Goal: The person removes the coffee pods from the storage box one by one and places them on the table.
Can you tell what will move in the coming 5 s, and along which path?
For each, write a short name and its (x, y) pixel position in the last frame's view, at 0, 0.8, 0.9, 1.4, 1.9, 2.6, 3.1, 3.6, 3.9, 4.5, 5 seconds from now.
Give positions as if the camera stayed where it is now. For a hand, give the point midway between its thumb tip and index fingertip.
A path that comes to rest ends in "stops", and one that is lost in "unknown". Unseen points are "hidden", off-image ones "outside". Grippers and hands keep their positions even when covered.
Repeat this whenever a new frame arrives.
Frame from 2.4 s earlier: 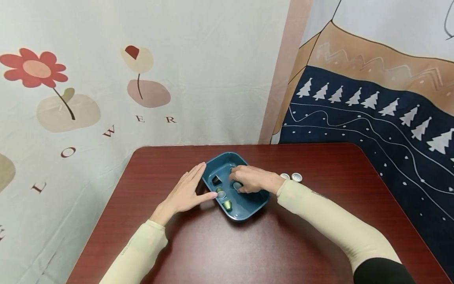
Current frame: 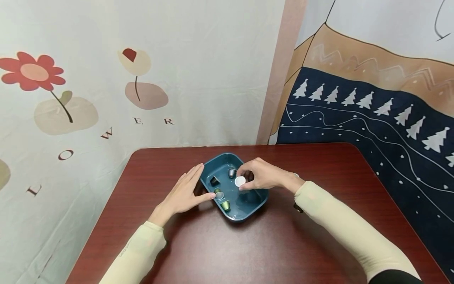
dark green coffee pod: (240, 181) (250, 177) (252, 176) (261, 175) (272, 174) (287, 174) (295, 175) (304, 174) (308, 175) (312, 177) (308, 177)
right hand: (232, 185) (242, 181) (244, 180) (253, 179) (264, 178) (279, 176) (287, 177) (295, 178) (300, 178) stops

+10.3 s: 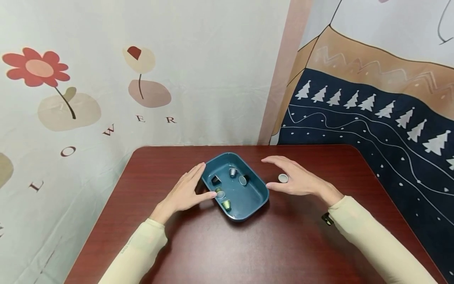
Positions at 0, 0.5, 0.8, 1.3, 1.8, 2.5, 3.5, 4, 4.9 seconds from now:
shiny green coffee pod: (227, 204) (227, 204) (227, 204) (227, 204) (227, 204) (227, 204) (227, 205) (226, 202) (229, 195)
right hand: (259, 173) (244, 179) (236, 184) (228, 192) (224, 199) (219, 206) (218, 208) (218, 206) (222, 197)

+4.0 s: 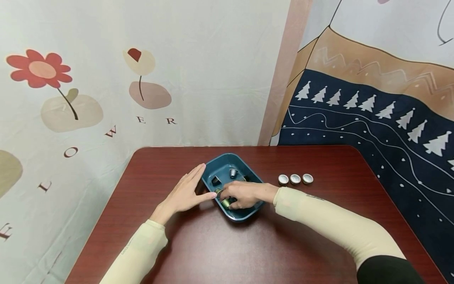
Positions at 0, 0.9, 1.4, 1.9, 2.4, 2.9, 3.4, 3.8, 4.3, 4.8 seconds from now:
shiny green coffee pod: (226, 203) (230, 195) (234, 190) (238, 186) (242, 183) (249, 180) (258, 178) (267, 177) (281, 175) (297, 172)
right hand: (218, 207) (222, 198) (226, 194) (230, 191) (234, 188) (240, 183) (249, 181) (258, 179) (273, 176) (289, 173)

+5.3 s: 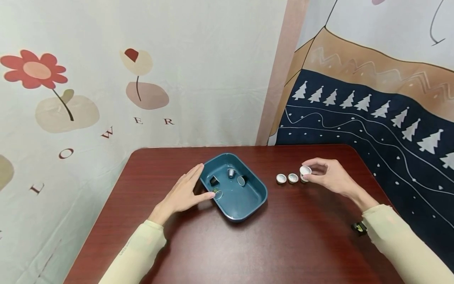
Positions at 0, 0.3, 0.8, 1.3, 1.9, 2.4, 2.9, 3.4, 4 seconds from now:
shiny green coffee pod: (305, 171) (310, 172) (316, 173) (317, 175) stops
right hand: (297, 172) (302, 172) (307, 174) (309, 176) (309, 178) (309, 179) (309, 178) (310, 178) (309, 174)

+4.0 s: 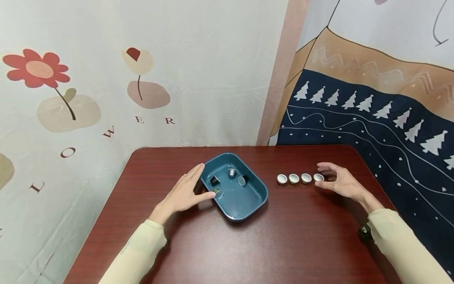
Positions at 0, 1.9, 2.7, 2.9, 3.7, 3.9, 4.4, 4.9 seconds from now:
right hand: (310, 175) (248, 171) (223, 184) (220, 187) (212, 189) (212, 189) (211, 191) (210, 195)

